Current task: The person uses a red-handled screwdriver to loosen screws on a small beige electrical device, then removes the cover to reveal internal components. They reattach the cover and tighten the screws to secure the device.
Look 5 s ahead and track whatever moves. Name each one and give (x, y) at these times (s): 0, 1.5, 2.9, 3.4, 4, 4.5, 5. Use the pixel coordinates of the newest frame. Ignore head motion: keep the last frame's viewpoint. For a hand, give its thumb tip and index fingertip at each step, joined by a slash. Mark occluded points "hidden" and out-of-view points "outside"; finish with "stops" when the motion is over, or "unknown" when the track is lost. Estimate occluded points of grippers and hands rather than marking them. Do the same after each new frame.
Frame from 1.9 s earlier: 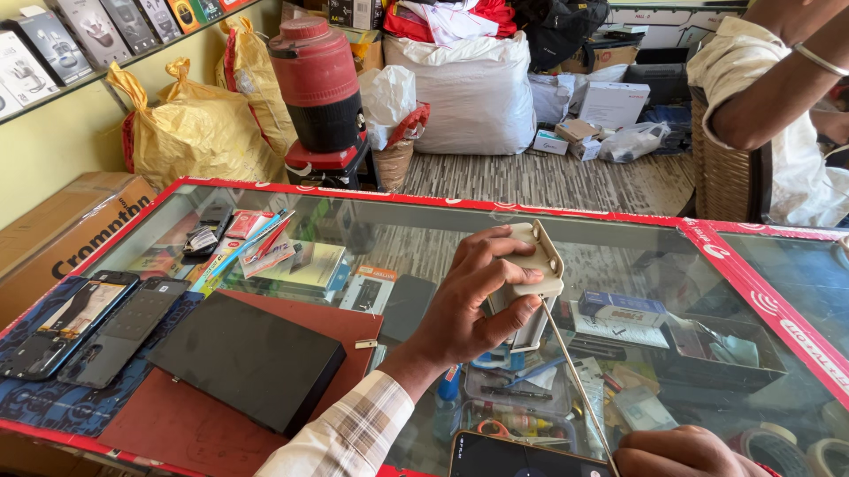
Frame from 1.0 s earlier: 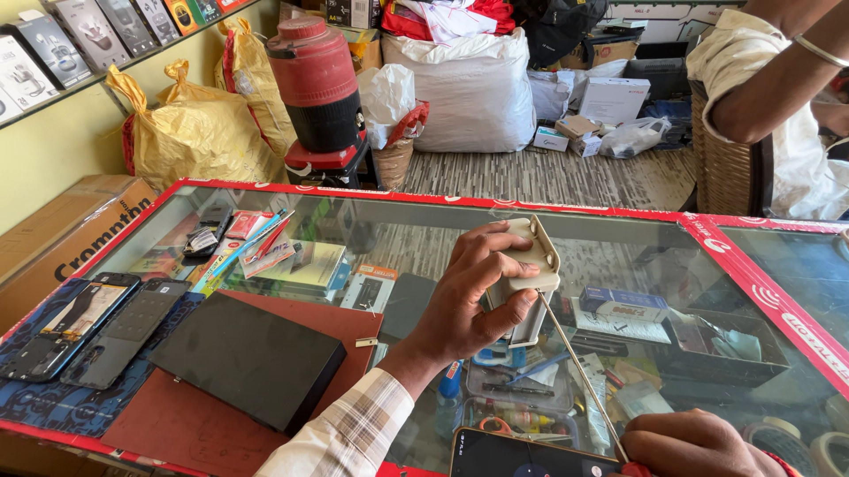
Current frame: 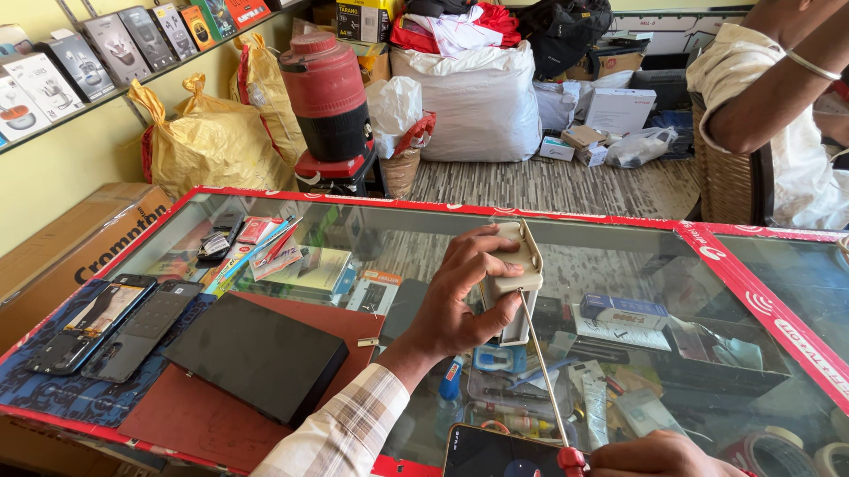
red-handled screwdriver: (557, 415) (571, 415) (593, 397) (640, 409) (650, 409) (644, 404) (619, 390)
left hand: (518, 302)/(513, 278) (527, 301)/(521, 279) (526, 299)/(524, 266) (538, 305)/(524, 261) (546, 310)/(527, 266) (544, 307)/(526, 265) (544, 303)/(525, 265)
right hand: outside outside/(606, 465) (618, 456)/(654, 467) (665, 476)/(677, 428) (670, 447)/(684, 423) (649, 438)/(669, 437) (645, 438)/(656, 438)

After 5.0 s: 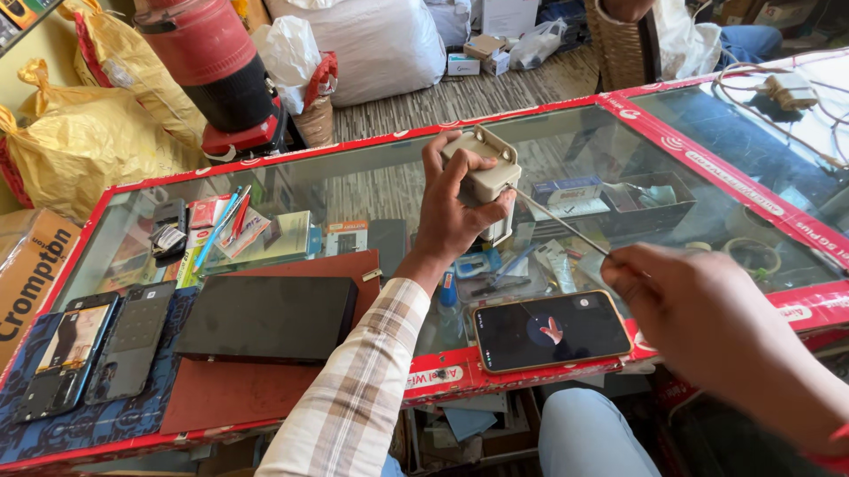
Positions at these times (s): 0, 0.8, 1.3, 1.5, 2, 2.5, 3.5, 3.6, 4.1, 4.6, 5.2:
small beige electrical device: (491, 180) (490, 182) (486, 186) (487, 185) (487, 185) (487, 185) (484, 186) (485, 185) (484, 184) (478, 190) (471, 201)
red-handled screwdriver: (593, 244) (599, 251) (626, 225) (635, 235) (628, 225) (628, 234) (636, 227) (630, 228) (635, 225) (645, 233) (522, 136)
left hand: (512, 197)/(488, 168) (515, 197)/(487, 166) (518, 213)/(478, 156) (514, 202)/(478, 153) (515, 201)/(473, 158) (512, 204)/(470, 161) (506, 201)/(466, 159) (507, 201)/(467, 160) (510, 202)/(466, 156) (489, 197)/(456, 147) (441, 161)/(448, 152)
right hand: (621, 271)/(628, 270) (621, 270)/(606, 270) (653, 256)/(657, 232) (656, 271)/(658, 233) (674, 270)/(649, 227) (672, 230)/(645, 256) (657, 250)/(651, 230) (663, 263)/(656, 237) (675, 257)/(658, 241) (665, 260)/(667, 233) (517, 170)/(517, 161)

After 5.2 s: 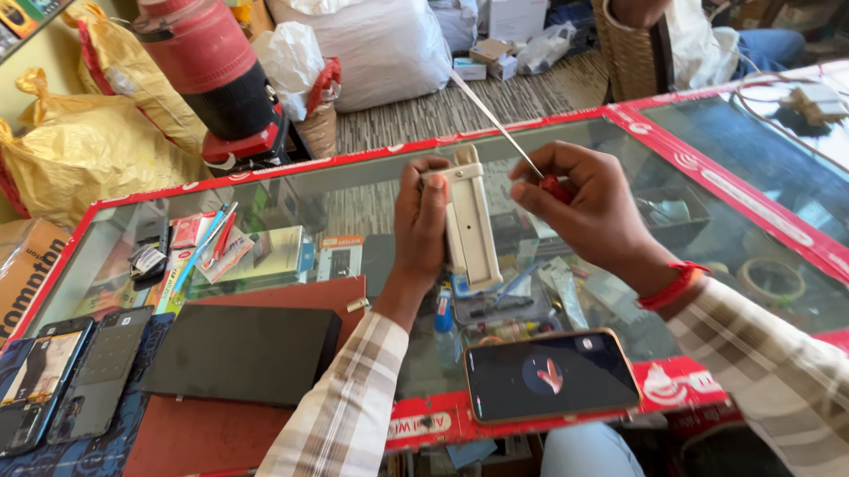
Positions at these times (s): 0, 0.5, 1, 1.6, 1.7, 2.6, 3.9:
small beige electrical device: (468, 221) (480, 244) (488, 249) (500, 240) (500, 241) (504, 239) (475, 208)
red-handled screwdriver: (523, 154) (511, 144) (512, 143) (514, 136) (513, 137) (511, 137) (514, 146)
left hand: (435, 179)/(445, 169) (448, 183)/(488, 206) (455, 183)/(503, 211) (460, 177)/(509, 202) (460, 176)/(509, 203) (463, 177)/(508, 208) (493, 239)/(453, 168)
right hand: (517, 190)/(518, 180) (506, 189)/(499, 185) (510, 177)/(500, 182) (518, 170)/(504, 180) (517, 171)/(504, 179) (518, 171)/(504, 178) (519, 189)/(507, 183)

